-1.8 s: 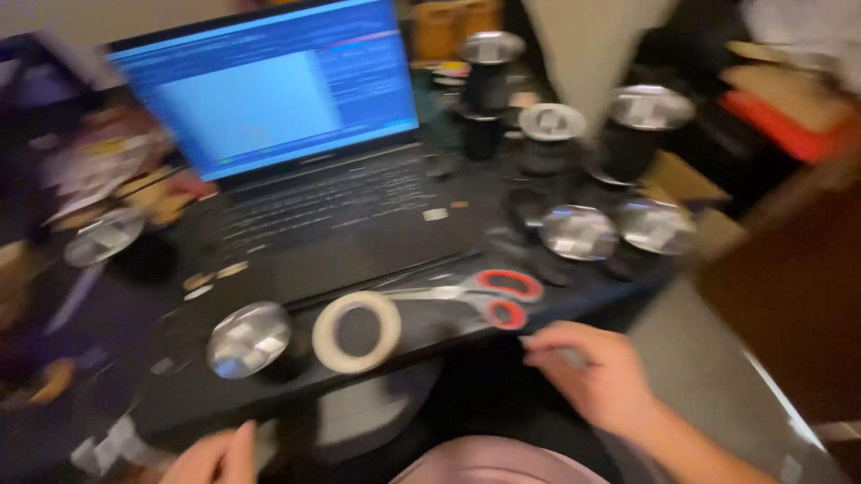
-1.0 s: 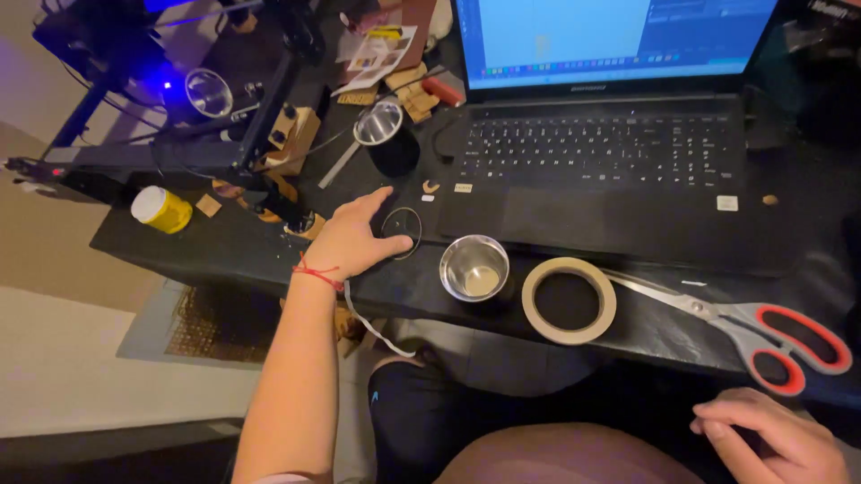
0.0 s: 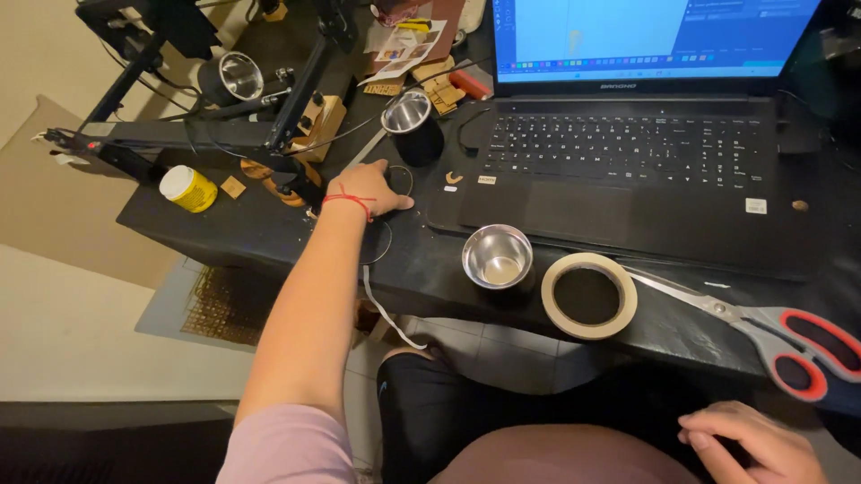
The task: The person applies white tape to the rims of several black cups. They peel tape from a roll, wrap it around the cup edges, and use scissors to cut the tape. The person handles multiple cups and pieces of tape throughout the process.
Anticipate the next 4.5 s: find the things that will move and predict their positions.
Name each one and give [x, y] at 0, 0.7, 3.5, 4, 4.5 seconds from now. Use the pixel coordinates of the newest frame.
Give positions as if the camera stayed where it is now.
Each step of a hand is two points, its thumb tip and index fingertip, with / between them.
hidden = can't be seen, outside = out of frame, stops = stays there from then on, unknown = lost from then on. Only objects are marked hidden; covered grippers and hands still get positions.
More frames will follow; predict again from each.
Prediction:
left hand: [412, 203]/[384, 167] [411, 163]/[399, 171] unknown
right hand: [691, 427]/[678, 425] [675, 413]/[664, 413] outside outside outside

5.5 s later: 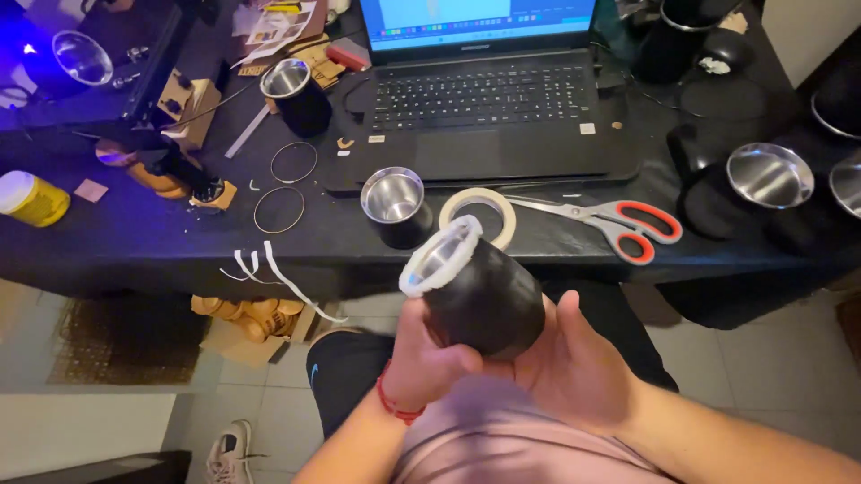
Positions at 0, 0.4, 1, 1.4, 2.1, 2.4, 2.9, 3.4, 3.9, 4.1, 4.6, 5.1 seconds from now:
black cup with white-taped rim: [478, 289] [495, 291] [488, 307] [483, 311] [488, 303] [489, 316] [535, 260] [574, 252] [560, 265] [626, 231] [587, 272] [453, 288]
strip of white tape: hidden hidden hidden hidden [449, 286] [454, 287] [451, 351] [384, 315] [350, 303] [362, 320] [386, 333] [355, 320]
left hand: [477, 363]/[486, 282] [507, 361]/[486, 252] [426, 300]/[435, 298] [423, 314]/[431, 311] [440, 294]/[430, 317] [435, 295]/[442, 314] [441, 351]/[442, 352] [387, 295]/[382, 281] [357, 309]/[338, 274] [367, 320]/[342, 293] [383, 329]/[354, 306] [353, 316]/[323, 291]
right hand: [571, 296]/[475, 291] [558, 344]/[503, 285] [506, 372]/[512, 276] [500, 380]/[507, 280] [530, 324]/[486, 290] [529, 344]/[486, 307] [593, 276]/[526, 264] [637, 280]/[568, 238] [614, 296]/[541, 264] [672, 278]/[589, 221] [599, 347]/[578, 273] [441, 349]/[439, 257]

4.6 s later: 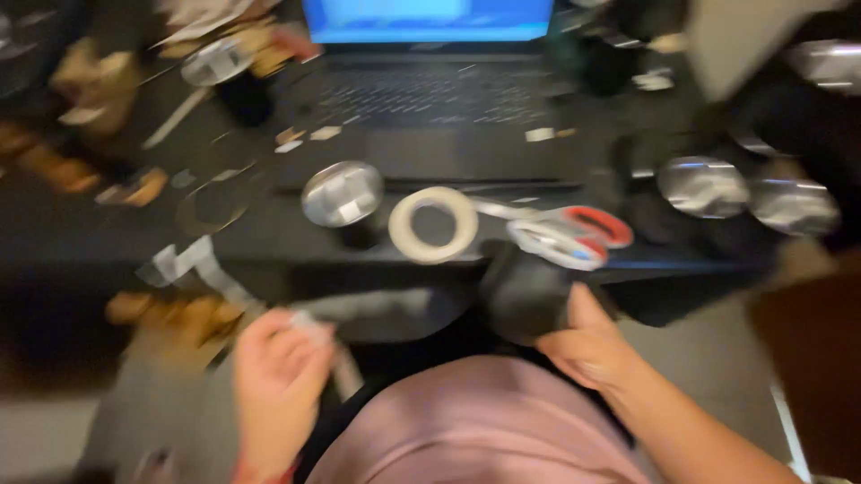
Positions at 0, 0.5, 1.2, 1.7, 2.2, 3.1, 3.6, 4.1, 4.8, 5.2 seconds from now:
black cup with white-taped rim: [534, 278] [401, 299] [248, 213] stops
strip of white tape: [330, 350] [294, 340] [182, 369] [314, 342] [411, 333] [476, 337] [471, 360] [465, 354] [427, 322] [432, 332]
left hand: [326, 346]/[293, 322] [291, 335]/[255, 308] [186, 372]/[126, 357] [294, 358]/[267, 320] [396, 340]/[391, 330] [424, 327]/[436, 335] [441, 329]/[453, 332] [443, 312]/[456, 330] [390, 295]/[403, 306] [377, 337]/[386, 324]
right hand: [546, 354]/[526, 281] [390, 365]/[386, 268] [232, 269]/[265, 179] [338, 356]/[343, 366] [426, 355]/[429, 365] [460, 305]/[464, 326] [472, 326]/[471, 338] [468, 337]/[468, 342] [454, 360]/[454, 366] [445, 367]/[446, 378]

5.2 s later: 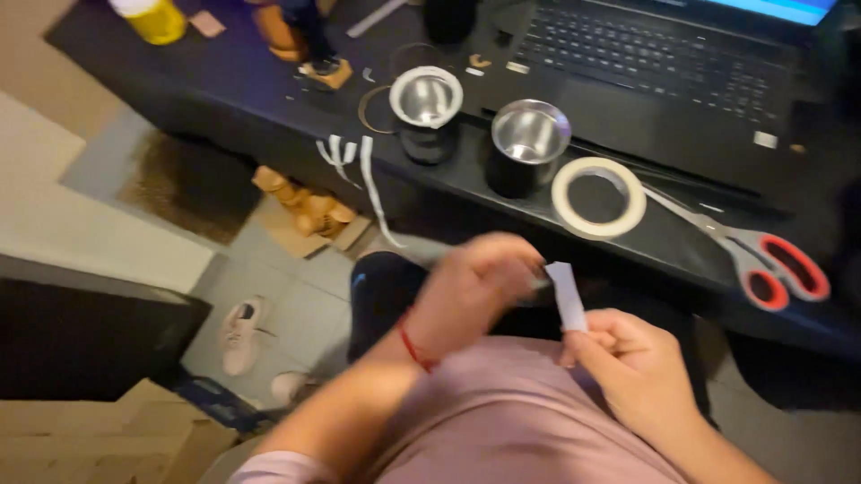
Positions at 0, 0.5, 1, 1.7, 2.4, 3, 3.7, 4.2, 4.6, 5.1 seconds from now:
scissors with red and grey handles: [721, 233] [721, 233] [721, 233] [721, 233] [721, 233] [727, 233] [763, 290] [594, 316] [589, 315] [582, 311]
strip of white tape: [568, 298] [481, 272] [397, 225] [528, 280] [597, 280] [497, 203] [489, 194] [523, 209] [530, 213] [532, 212]
left hand: [533, 277]/[542, 269] [467, 248]/[476, 262] [379, 199]/[394, 209] [518, 270]/[526, 256] [586, 276]/[582, 292] [483, 215]/[475, 238] [485, 203]/[490, 215] [518, 221]/[525, 229] [520, 226]/[527, 239] [519, 227]/[530, 240]
right hand: [569, 337]/[564, 348] [491, 319]/[484, 314] [494, 310]/[476, 295] [534, 293]/[535, 285] [627, 291]/[616, 283] [769, 290]/[758, 245] [794, 355]/[802, 282] [618, 403]/[579, 297] [601, 389]/[574, 293] [596, 391]/[573, 294]

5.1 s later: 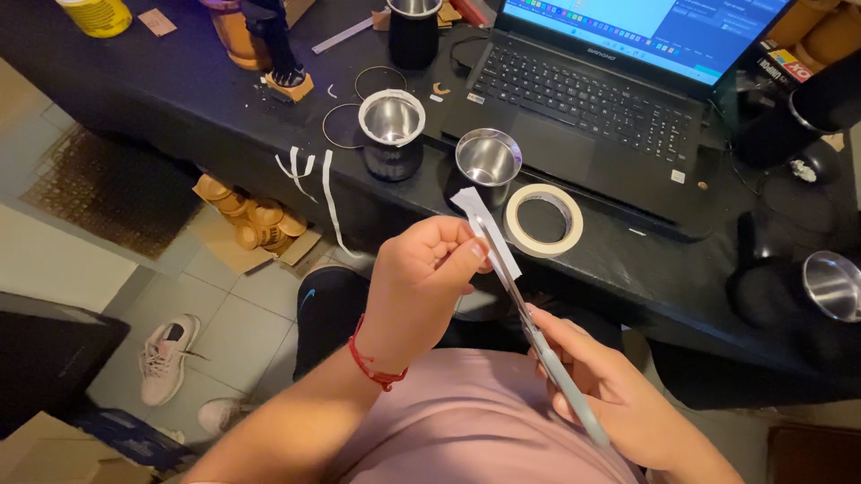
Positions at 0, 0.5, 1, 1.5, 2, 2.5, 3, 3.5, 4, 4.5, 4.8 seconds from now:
scissors with red and grey handles: [530, 327] [530, 328] [530, 331] [527, 343] [526, 339] [533, 353] [618, 345] [565, 250] [560, 251] [567, 264] [589, 279]
strip of white tape: [490, 234] [489, 237] [490, 235] [483, 245] [489, 246] [488, 242] [490, 267] [529, 306] [543, 335] [542, 350] [557, 360]
narrow strip of white tape: hidden hidden hidden hidden hidden hidden hidden hidden [505, 292] [498, 260] [423, 249]
left hand: [479, 247]/[488, 260] [475, 250]/[485, 266] [478, 248]/[484, 269] [446, 220]/[446, 241] [448, 220]/[455, 225] [448, 216]/[457, 226] [459, 248]/[458, 259] [514, 303]/[512, 299] [490, 294]/[495, 296] [467, 263]/[475, 269] [425, 261]/[427, 239]
right hand: [546, 401]/[523, 310] [546, 402]/[522, 311] [543, 397]/[528, 319] [544, 402]/[525, 330] [547, 403]/[524, 333] [551, 427]/[518, 333] [642, 409]/[579, 336] [538, 317]/[564, 245] [537, 325]/[535, 260] [542, 340]/[541, 271] [558, 353]/[565, 286]

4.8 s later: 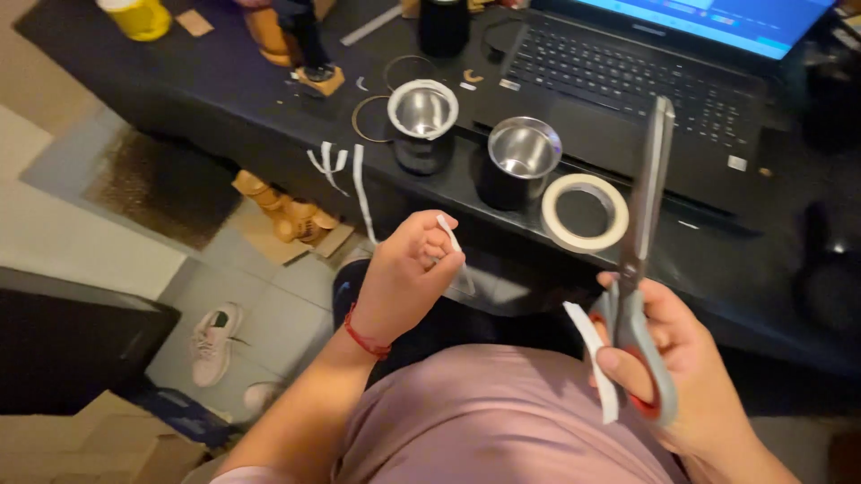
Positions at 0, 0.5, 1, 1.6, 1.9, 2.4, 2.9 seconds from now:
scissors with red and grey handles: [631, 276] [549, 308] [590, 297] [579, 306] [580, 306] [720, 290] [716, 257]
strip of white tape: [595, 360] [517, 327] [259, 167] [282, 154] [290, 161] [307, 159] [307, 159]
narrow strip of white tape: [452, 242] [491, 303] hidden hidden hidden [324, 237] [513, 345]
left hand: [455, 255]/[456, 232] [512, 320]/[507, 331] [266, 135]/[238, 164] [299, 127]/[261, 141] [305, 131]/[283, 161] [303, 205]/[337, 217] [517, 316]/[516, 325]
right hand: [596, 353]/[604, 282] [529, 365]/[539, 294] [568, 345]/[580, 285] [565, 352]/[572, 292] [568, 354]/[577, 292] [749, 347]/[737, 296] [734, 307]/[722, 260]

